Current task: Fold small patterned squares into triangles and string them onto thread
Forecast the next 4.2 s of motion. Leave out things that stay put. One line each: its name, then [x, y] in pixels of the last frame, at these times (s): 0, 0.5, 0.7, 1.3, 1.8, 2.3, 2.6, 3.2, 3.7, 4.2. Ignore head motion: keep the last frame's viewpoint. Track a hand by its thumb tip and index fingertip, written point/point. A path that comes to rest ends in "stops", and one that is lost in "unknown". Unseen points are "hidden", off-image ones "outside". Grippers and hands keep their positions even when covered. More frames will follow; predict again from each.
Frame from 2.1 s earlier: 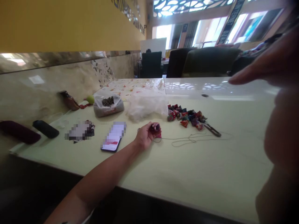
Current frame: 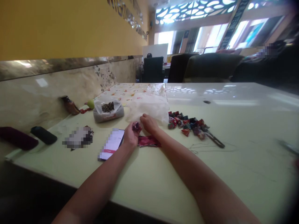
small patterned fabric pouch: [136, 126] [141, 120] [140, 121] [139, 119] [140, 119] [140, 119] [137, 119] [153, 130] [159, 136] [162, 133]
tuft of white stuffing: hidden hidden hidden hidden [146, 121] [154, 114] [161, 105] [169, 132] [167, 137] [169, 133]
left hand: [134, 122]/[136, 122] [139, 117]/[140, 115] [140, 118]/[139, 117] [139, 116]/[140, 113] [140, 116]/[139, 114] [140, 116]/[139, 114] [137, 115]/[136, 113] [155, 126]/[153, 121] [163, 133]/[161, 127] [163, 128]/[163, 126]
right hand: [143, 121]/[142, 123] [148, 122]/[145, 122] [148, 120]/[147, 120] [148, 122]/[147, 122] [147, 120]/[149, 121] [157, 109]/[160, 110] [164, 101]/[169, 101] [175, 131]/[175, 130] [174, 138]/[167, 136] [172, 135]/[170, 133]

